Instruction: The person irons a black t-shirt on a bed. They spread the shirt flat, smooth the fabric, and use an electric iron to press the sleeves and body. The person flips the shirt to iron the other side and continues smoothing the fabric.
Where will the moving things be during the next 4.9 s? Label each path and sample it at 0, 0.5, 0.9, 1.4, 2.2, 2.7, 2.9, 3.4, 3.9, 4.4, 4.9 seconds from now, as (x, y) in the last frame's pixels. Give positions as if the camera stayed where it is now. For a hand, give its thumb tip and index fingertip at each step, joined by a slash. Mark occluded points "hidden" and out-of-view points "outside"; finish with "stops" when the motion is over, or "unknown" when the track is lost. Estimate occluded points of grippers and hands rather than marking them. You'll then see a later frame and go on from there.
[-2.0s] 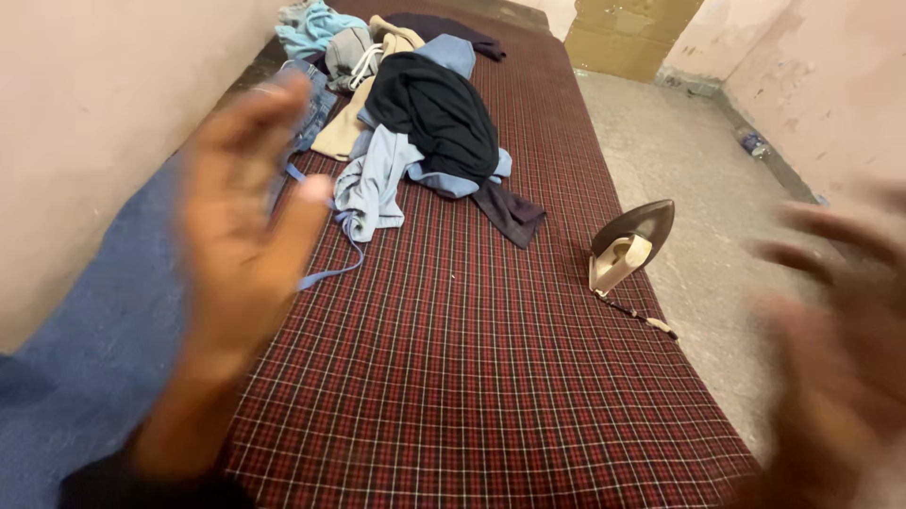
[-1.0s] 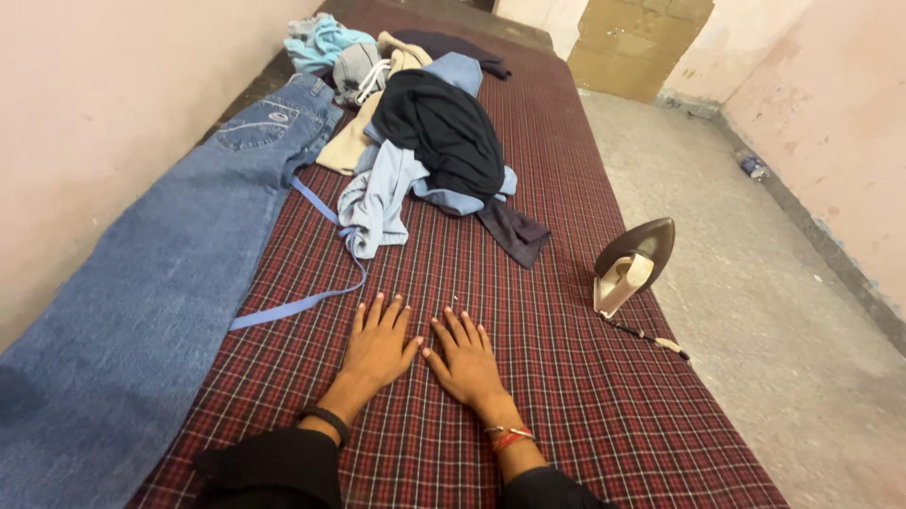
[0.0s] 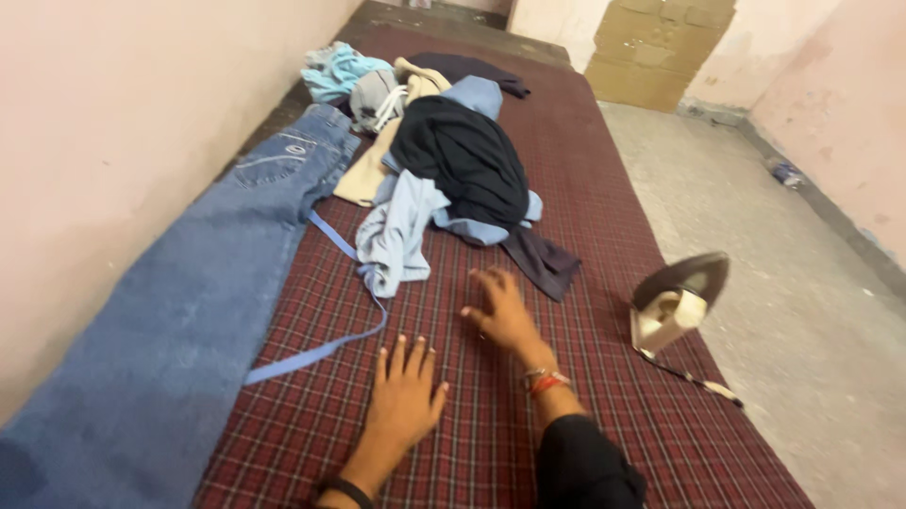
black t-shirt: (464, 158) (464, 158) (446, 142) (438, 272) (460, 335) (473, 378) (449, 387) outside outside stops
light blue shirt: (398, 230) (398, 230) (398, 230) (398, 230) (398, 230) (398, 230) (398, 230) (398, 230) (398, 230) (467, 356) (421, 425)
left hand: (445, 385)/(428, 348) (441, 392)/(424, 359) (423, 365)/(406, 333) (399, 356)/(397, 290) (440, 399)/(441, 367) (397, 338)/(410, 309) (342, 314)/(354, 290) outside (460, 487)/(459, 379) (503, 478)/(519, 458) outside
right hand: (463, 313)/(473, 270) (482, 236)/(497, 206) (491, 200)/(486, 194) (495, 403)/(478, 404) (502, 410)/(493, 382) (511, 497)/(512, 438) outside/(559, 490) (554, 480)/(500, 441) outside (539, 453)/(532, 340) outside/(461, 405)

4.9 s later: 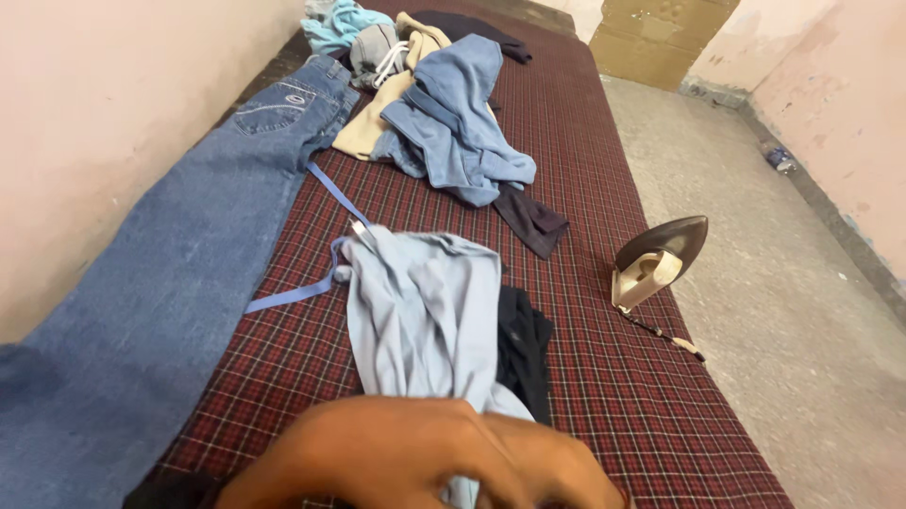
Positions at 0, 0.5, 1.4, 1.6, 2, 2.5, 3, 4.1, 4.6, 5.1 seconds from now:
black t-shirt: (521, 361) (521, 361) (461, 396) (456, 391) (429, 325) (410, 370) (406, 374) (382, 359) (376, 364) (476, 355)
light blue shirt: (425, 325) (467, 139) (475, 128) stops
left hand: outside (445, 429)/(458, 404) (441, 372)/(427, 349) (416, 286)/(402, 278) (226, 141)/(204, 124) (483, 371)/(457, 258) (462, 281)/(464, 254) (524, 386)/(484, 321) (548, 435)/(574, 385) (502, 390)/(492, 266)
right hand: (471, 436)/(459, 323) (566, 53)/outside (499, 403)/(546, 320) (517, 389)/(529, 351) (722, 282)/(760, 265) (558, 359)/(554, 311) (535, 389)/(537, 289) (544, 365)/(529, 302) (512, 408)/(498, 335) (583, 321)/(573, 300)

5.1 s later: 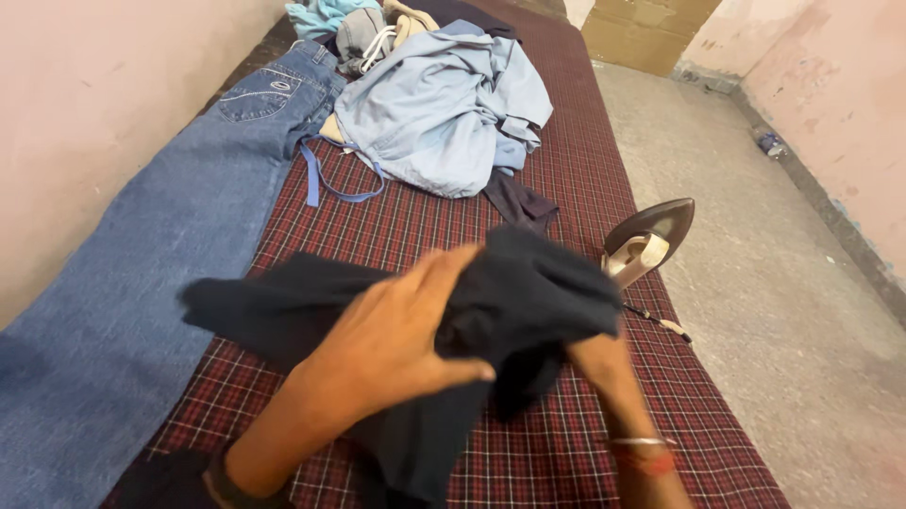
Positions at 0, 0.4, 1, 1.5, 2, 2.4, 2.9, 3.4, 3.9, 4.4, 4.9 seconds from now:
black t-shirt: (453, 339) (517, 412) (465, 250) (434, 140) (429, 217) (418, 219) (422, 220) (418, 214) stops
left hand: (476, 374)/(463, 249) (384, 342)/(397, 333) (362, 141)/(367, 111) (321, 140)/(338, 133) (392, 342)/(392, 291) (407, 344)/(412, 329) (341, 296)/(333, 278) (312, 266)/(305, 246) (441, 371)/(446, 342) (461, 398)/(465, 369) (426, 342)/(423, 340)
right hand: (562, 304)/(553, 282) (700, 452)/(645, 419) (668, 198)/(660, 175) (611, 221)/(605, 199) (544, 359)/(535, 333) (518, 366)/(500, 332) (541, 350)/(585, 316) (565, 317)/(559, 302) (521, 358)/(522, 343) (507, 358)/(505, 339) (520, 351)/(517, 345)

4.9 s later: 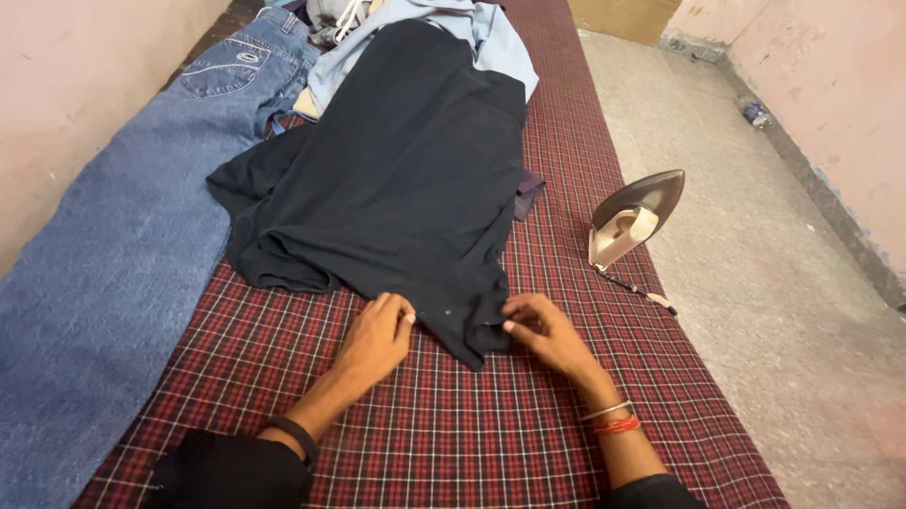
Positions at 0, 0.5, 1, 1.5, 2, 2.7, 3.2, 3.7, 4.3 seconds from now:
left hand: (414, 320)/(411, 318) (463, 375)/(475, 332) (463, 356)/(446, 326) (433, 314)/(434, 312) (429, 327)/(430, 308) (446, 406)/(450, 388) (474, 452)/(479, 443) (370, 303)/(353, 293) (375, 306)/(377, 290)
right hand: (510, 325)/(506, 319) (491, 330)/(488, 315) (478, 337)/(466, 316) (501, 326)/(502, 297) (510, 325)/(504, 313) (556, 350)/(531, 339) (564, 346)/(543, 342) (457, 421)/(461, 392) (455, 433)/(442, 417)

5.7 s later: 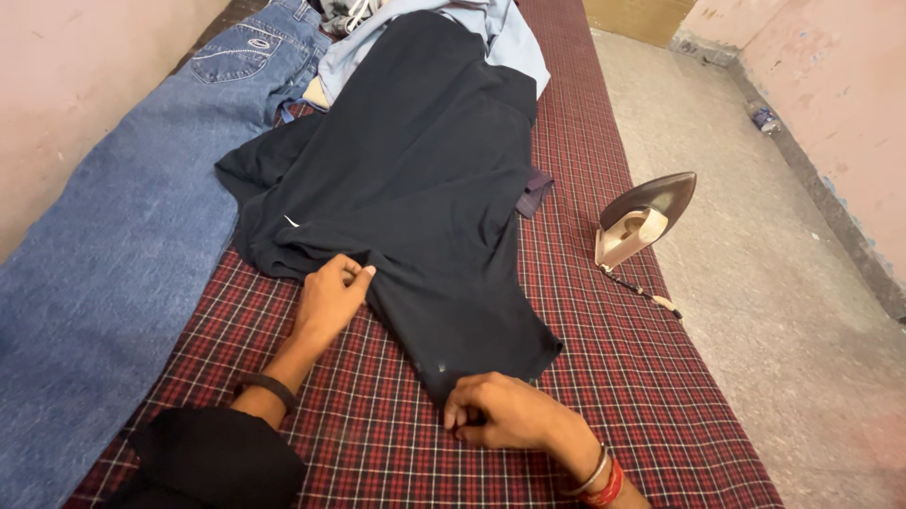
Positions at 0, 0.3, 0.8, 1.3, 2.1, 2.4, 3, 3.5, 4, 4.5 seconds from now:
left hand: (371, 270)/(360, 277) (367, 272)/(358, 257) (376, 285)/(363, 280) (382, 286)/(371, 271) (446, 415)/(473, 361) (454, 406)/(478, 387) (473, 409)/(475, 403) (477, 431)/(464, 418) (476, 418)/(487, 407) (457, 341)/(455, 334)
right hand: (463, 437)/(452, 427) (473, 441)/(456, 432) (455, 444)/(456, 415) (464, 392)/(459, 385) (545, 337)/(539, 316) (546, 319)/(548, 309) (545, 326)/(554, 321) (554, 330)/(558, 320) (544, 336)/(547, 327) (557, 301)/(551, 299)

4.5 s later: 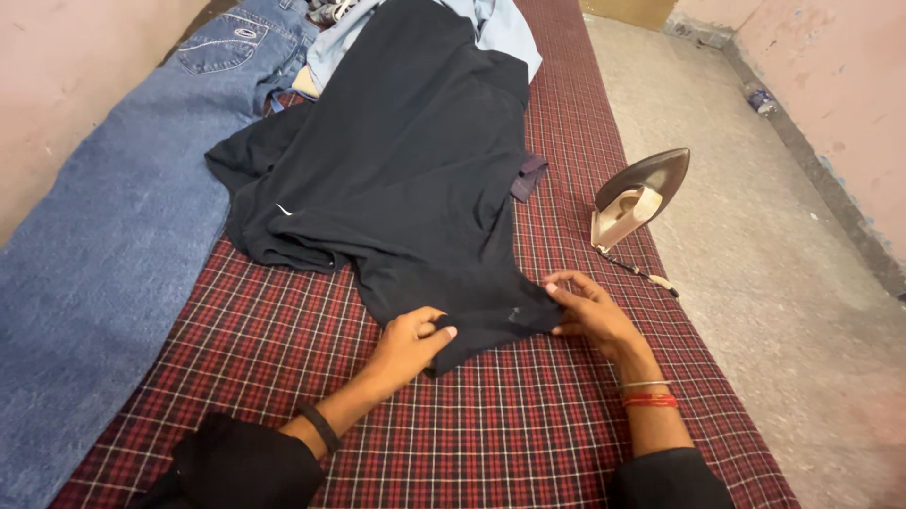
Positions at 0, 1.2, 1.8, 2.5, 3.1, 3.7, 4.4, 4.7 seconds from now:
electric iron: (637, 199) (637, 199) (637, 199) (637, 199) (637, 196) (585, 256) (467, 313) (459, 321)
left hand: (453, 329)/(450, 322) (479, 421)/(475, 409) (443, 351)/(399, 277) (440, 356)/(383, 282) (438, 352)/(381, 279) (421, 320)/(378, 272) (359, 282)/(342, 280) (361, 285)/(344, 283)
right hand: (552, 287)/(547, 286) (582, 317)/(560, 317) (474, 328)/(494, 279) (563, 276)/(573, 269) (601, 236)/(621, 222) (600, 251)/(606, 211) (471, 299)/(466, 262) (446, 300)/(456, 260)

